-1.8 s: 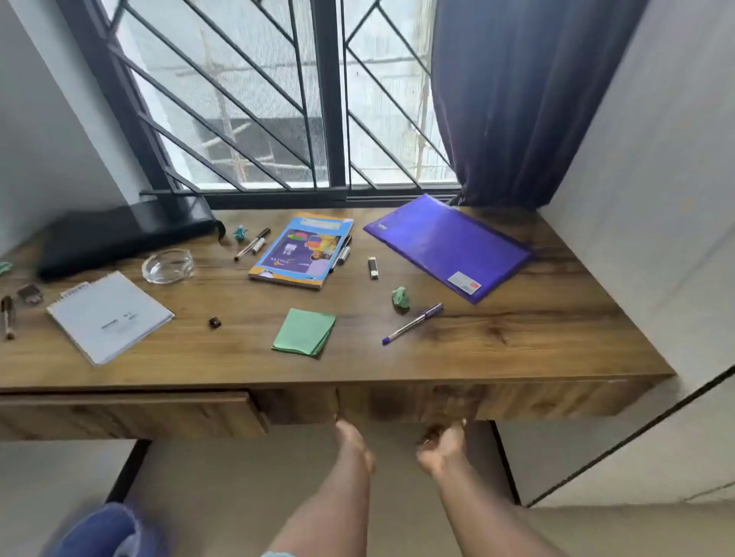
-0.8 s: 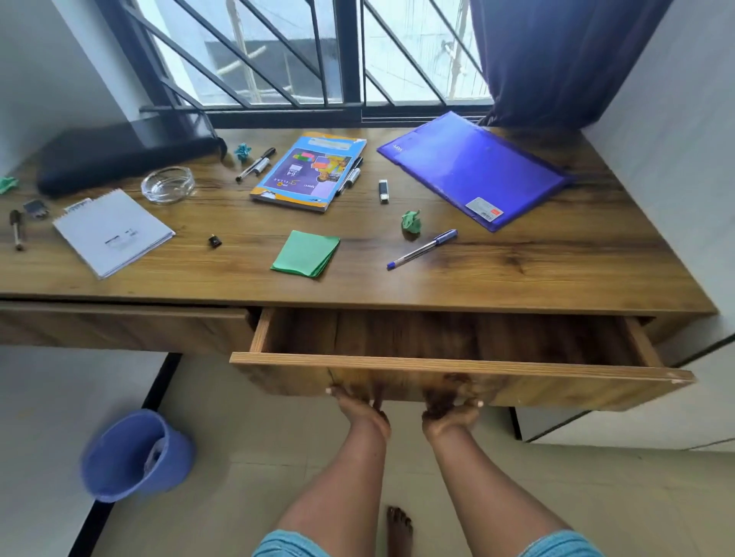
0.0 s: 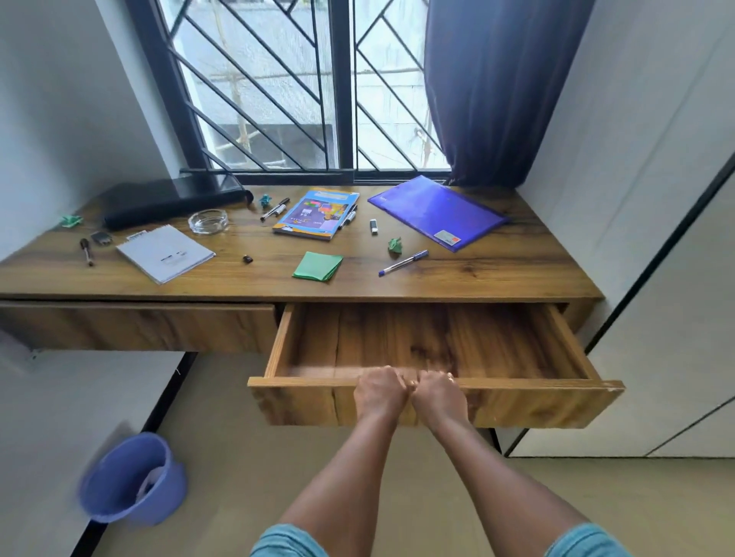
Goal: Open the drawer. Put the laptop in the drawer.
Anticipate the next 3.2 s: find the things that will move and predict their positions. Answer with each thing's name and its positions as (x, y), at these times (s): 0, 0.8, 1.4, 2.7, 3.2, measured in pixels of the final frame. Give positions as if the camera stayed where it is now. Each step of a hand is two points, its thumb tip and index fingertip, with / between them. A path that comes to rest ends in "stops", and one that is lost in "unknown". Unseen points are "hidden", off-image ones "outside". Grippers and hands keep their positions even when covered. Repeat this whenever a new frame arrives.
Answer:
wooden desk drawer: (434, 365) (461, 447) (414, 373) stops
left hand: (395, 374)/(391, 385) (390, 483)/(383, 491) (396, 504)/(392, 526) (68, 338)/(80, 334) (80, 246)/(81, 246)
right hand: (422, 378)/(419, 385) (442, 542)/(448, 525) (413, 524)/(426, 516) (90, 316)/(113, 331) (132, 226)/(151, 232)

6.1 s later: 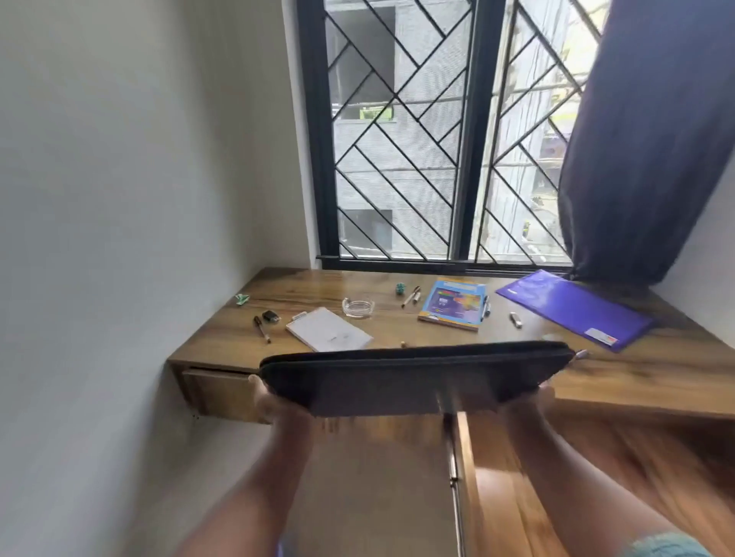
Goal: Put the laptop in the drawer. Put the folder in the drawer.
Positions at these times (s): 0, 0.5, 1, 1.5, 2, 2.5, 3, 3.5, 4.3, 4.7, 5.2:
black laptop case: hidden hidden (631, 518) (583, 512) (557, 494) (557, 493) (544, 485) (541, 483) (553, 464) stops
purple plastic folder: (574, 308) (574, 308) (574, 308) (574, 308) (574, 308) (574, 308) (574, 308) (574, 308) (574, 308) (544, 320) (554, 296)

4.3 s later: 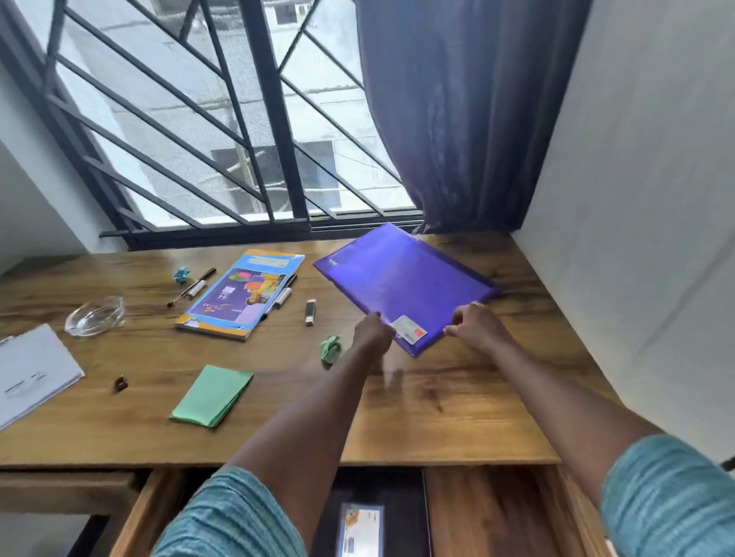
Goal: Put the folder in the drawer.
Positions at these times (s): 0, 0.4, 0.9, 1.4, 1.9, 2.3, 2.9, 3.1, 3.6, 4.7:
purple plastic folder: (404, 283) (403, 286) (402, 259) (380, 192) (334, 335) outside outside outside outside outside
right hand: (445, 330)/(455, 325) (443, 304)/(468, 286) (449, 298)/(469, 288) (468, 214)/(449, 243) (497, 173)/(409, 263) outside outside outside outside outside

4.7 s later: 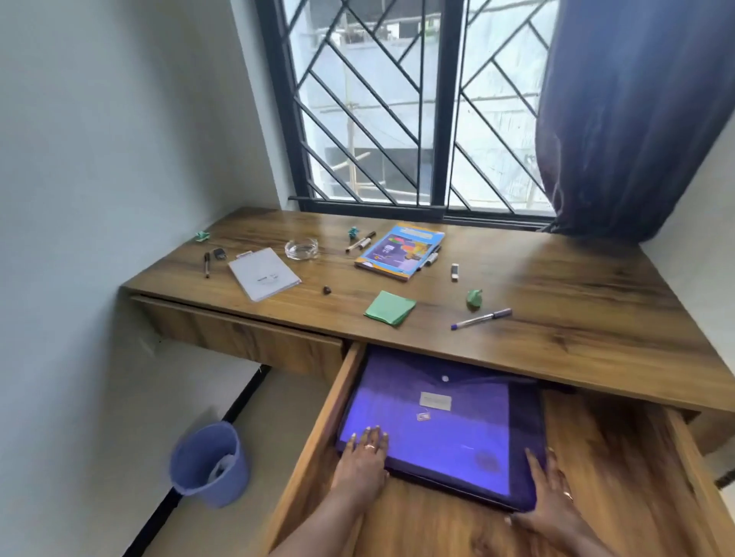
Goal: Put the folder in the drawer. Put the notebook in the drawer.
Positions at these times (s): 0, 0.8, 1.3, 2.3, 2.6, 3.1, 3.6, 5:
purple plastic folder: (442, 423) (499, 412) stops
spiral notebook with white back and black cover: (264, 273) (264, 273) (264, 273) (267, 295) (262, 304) (259, 321) (397, 399) (587, 470)
left hand: (380, 463)/(381, 424) (185, 407)/(186, 387) (210, 311)/(215, 306) (242, 316)/(243, 315) (233, 328)/(237, 322) (250, 338)/(251, 337) (368, 461)/(376, 460) (589, 518)/(566, 484)
right hand: (491, 509)/(542, 443) (232, 398)/(259, 353) (265, 297)/(279, 289) (283, 300)/(292, 301) (247, 316)/(266, 317) (251, 360)/(262, 331) (406, 455)/(423, 415) (657, 550)/(656, 509)

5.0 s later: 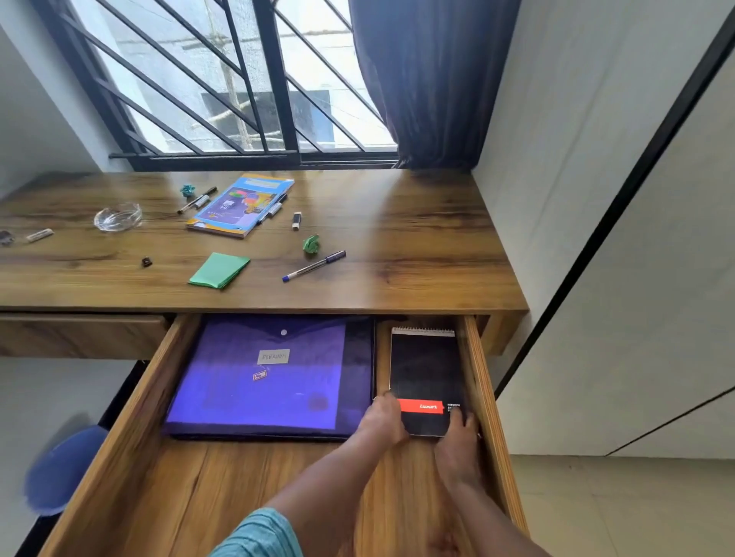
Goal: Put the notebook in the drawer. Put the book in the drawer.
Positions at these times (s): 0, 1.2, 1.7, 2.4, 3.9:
spiral notebook with white back and black cover: (426, 381) (436, 368) stops
colorful blue and orange book: (241, 204) (241, 204) (241, 204) (241, 204) (170, 144)
left hand: (399, 428)/(387, 403) (254, 415)/(260, 399) (18, 413)/(24, 379) (103, 275)/(116, 264) (122, 164)/(112, 160)
right hand: (449, 437)/(454, 404) (281, 410)/(290, 377) (57, 416)/(75, 383) (136, 274)/(153, 258) (177, 209)/(189, 190)

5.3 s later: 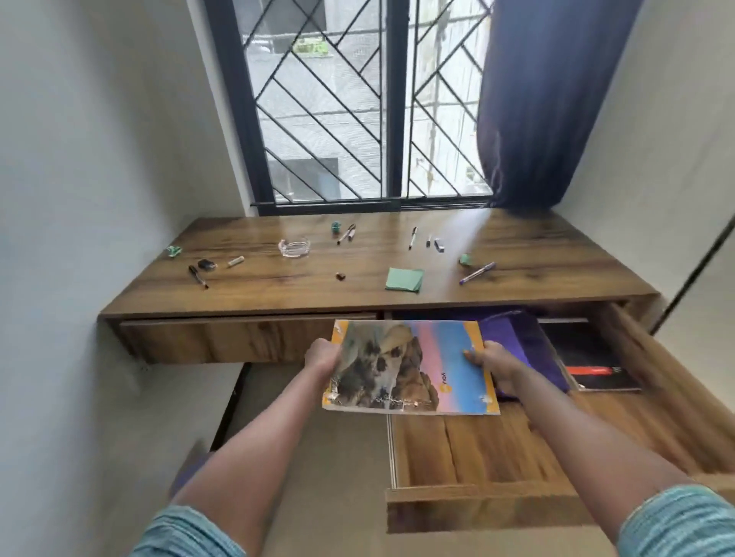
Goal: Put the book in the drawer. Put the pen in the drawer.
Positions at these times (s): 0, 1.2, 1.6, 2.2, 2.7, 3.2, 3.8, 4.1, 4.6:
colorful blue and orange book: (410, 366) (575, 447) (603, 446) (605, 447) (577, 437) stops
left hand: (343, 353)/(344, 364) (535, 444)/(524, 445) (560, 449)/(540, 435) (570, 458)/(541, 443) (510, 427)/(507, 423) (359, 384)/(354, 361) (348, 296)/(351, 287) (380, 265)/(380, 261) (404, 235)/(396, 234)
right hand: (460, 355)/(456, 354) (659, 423)/(656, 418) (642, 426)/(636, 407) (604, 429)/(608, 406) (531, 396)/(529, 403) (377, 363)/(378, 367) (374, 298)/(379, 300) (427, 279)/(430, 280) (471, 268)/(479, 271)

